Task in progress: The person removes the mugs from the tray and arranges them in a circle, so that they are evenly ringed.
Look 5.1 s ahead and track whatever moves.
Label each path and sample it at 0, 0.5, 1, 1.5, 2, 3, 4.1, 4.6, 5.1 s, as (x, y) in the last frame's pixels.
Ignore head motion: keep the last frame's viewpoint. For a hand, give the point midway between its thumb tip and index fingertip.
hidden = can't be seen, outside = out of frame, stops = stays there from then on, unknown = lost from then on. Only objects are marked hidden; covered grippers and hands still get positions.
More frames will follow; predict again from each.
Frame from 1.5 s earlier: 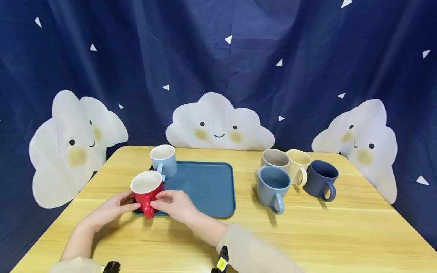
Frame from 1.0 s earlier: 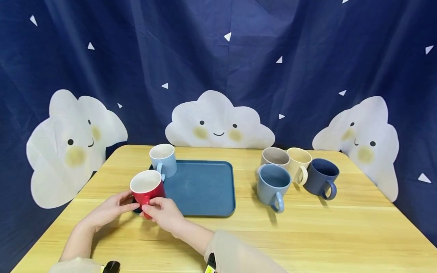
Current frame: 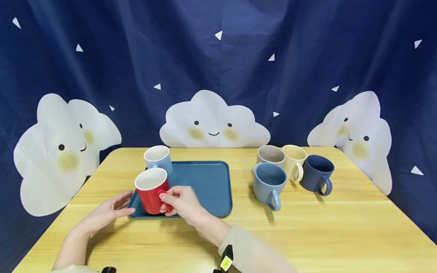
red mug with white interior: (152, 190) (155, 179) (186, 154) (238, 144) (299, 146) (314, 189) (317, 193) stops
right hand: (157, 200) (166, 190) (200, 169) (255, 160) (315, 163) (328, 204) (338, 207) (340, 206) (346, 201)

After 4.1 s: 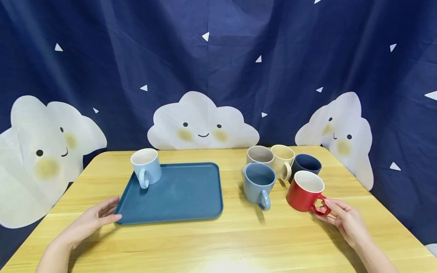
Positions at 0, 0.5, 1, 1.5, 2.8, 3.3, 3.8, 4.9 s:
right hand: (325, 204) (327, 202) (332, 197) (323, 175) (180, 158) (154, 169) (140, 182) (147, 180)

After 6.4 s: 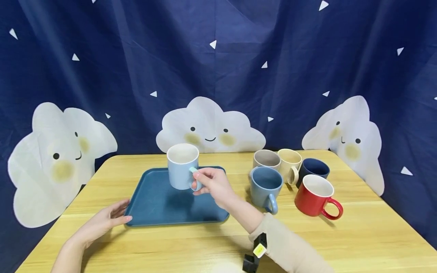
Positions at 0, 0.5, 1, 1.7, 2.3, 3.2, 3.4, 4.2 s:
light blue mug with white interior: (183, 166) (216, 161) (262, 160) (306, 182) (299, 199) (297, 204) stops
right hand: (190, 177) (227, 176) (279, 180) (327, 204) (316, 218) (310, 223) (308, 223) (307, 220)

